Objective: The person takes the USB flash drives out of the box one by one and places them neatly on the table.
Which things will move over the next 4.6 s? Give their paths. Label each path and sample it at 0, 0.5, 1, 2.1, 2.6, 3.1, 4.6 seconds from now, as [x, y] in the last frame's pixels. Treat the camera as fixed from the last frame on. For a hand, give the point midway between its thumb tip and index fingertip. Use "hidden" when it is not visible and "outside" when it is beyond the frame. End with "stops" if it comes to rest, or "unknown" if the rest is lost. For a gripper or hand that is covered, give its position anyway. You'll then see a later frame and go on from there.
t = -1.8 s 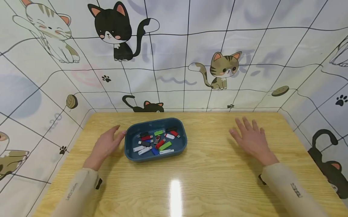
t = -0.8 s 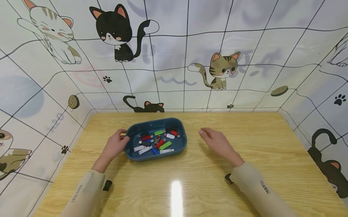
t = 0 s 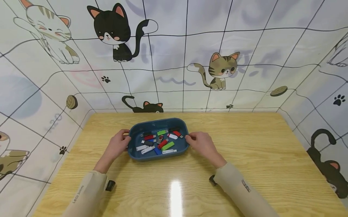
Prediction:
dark blue plastic box: [158, 139] [177, 136] [192, 131] [195, 132] stops
green USB flash drive: [168, 146] [168, 146] [168, 146] [168, 146] [168, 146] [168, 146] [200, 135]
left hand: [132, 134] [150, 131] [164, 126] [169, 126] stops
right hand: [188, 140] [206, 135] [222, 131] [225, 131] [228, 125] [206, 136] [203, 138]

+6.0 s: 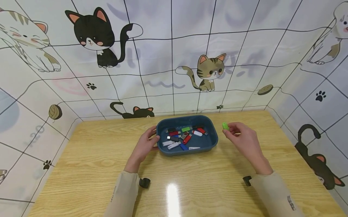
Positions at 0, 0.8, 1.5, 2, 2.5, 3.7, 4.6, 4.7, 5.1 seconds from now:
green USB flash drive: [225, 126] [228, 144] [230, 148] stops
blue USB flash drive: [183, 146] [183, 146] [183, 146] [183, 146] [183, 146] [182, 141] [186, 134] [187, 134] [193, 131]
right hand: [227, 130] [231, 147] [227, 135] [196, 138] [185, 147] [185, 143] [187, 135] [188, 135] [193, 132]

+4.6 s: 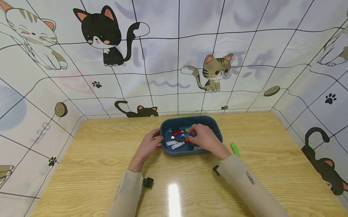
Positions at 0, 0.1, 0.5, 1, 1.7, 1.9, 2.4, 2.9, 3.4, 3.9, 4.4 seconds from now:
blue USB flash drive: [190, 134] [192, 134] [198, 131] [210, 129] [244, 135] [245, 140] [245, 143] [246, 143] [246, 143] [244, 144] [243, 147]
right hand: [191, 136] [192, 135] [198, 133] [209, 130] [248, 131] [250, 135] [249, 139] [245, 143] [246, 145] [246, 147] [245, 150]

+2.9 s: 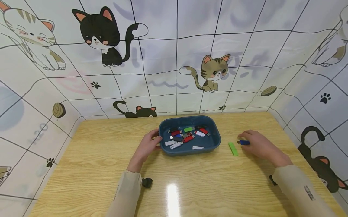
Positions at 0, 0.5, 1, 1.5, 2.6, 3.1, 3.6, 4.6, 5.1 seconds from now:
blue USB flash drive: [244, 142] [244, 143] [242, 143] [241, 146] hidden [242, 149] stops
white and red USB flash drive: [200, 133] [200, 133] [200, 133] [200, 133] [200, 133] hidden hidden [204, 130] [218, 129]
right hand: [243, 142] [243, 144] [244, 146] [243, 149] [207, 132] [199, 132] [199, 135] [206, 132] [219, 132]

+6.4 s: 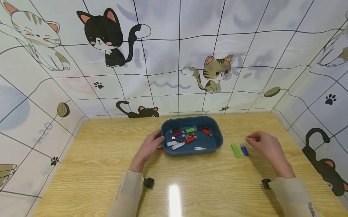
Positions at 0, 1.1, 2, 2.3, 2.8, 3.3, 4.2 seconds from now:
white and red USB flash drive: [249, 137] [252, 149] stops
silver-white USB flash drive: [200, 148] [200, 148] [200, 148] [200, 148] [200, 148] [200, 148] [197, 141]
right hand: [250, 139] [252, 148] [231, 134] [215, 136] [201, 140] [200, 146] [199, 142]

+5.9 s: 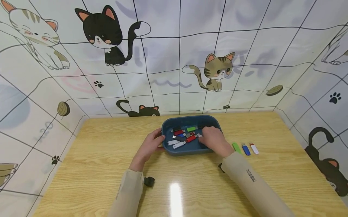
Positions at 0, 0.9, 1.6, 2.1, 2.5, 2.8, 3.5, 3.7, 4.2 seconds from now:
silver-white USB flash drive: [200, 136] [206, 129] [224, 127] [240, 130] [250, 133] [256, 135] [260, 146] stops
right hand: [205, 141] [209, 133] [227, 130] [243, 133] [253, 135] [259, 138] [263, 145] [263, 146] [265, 142]

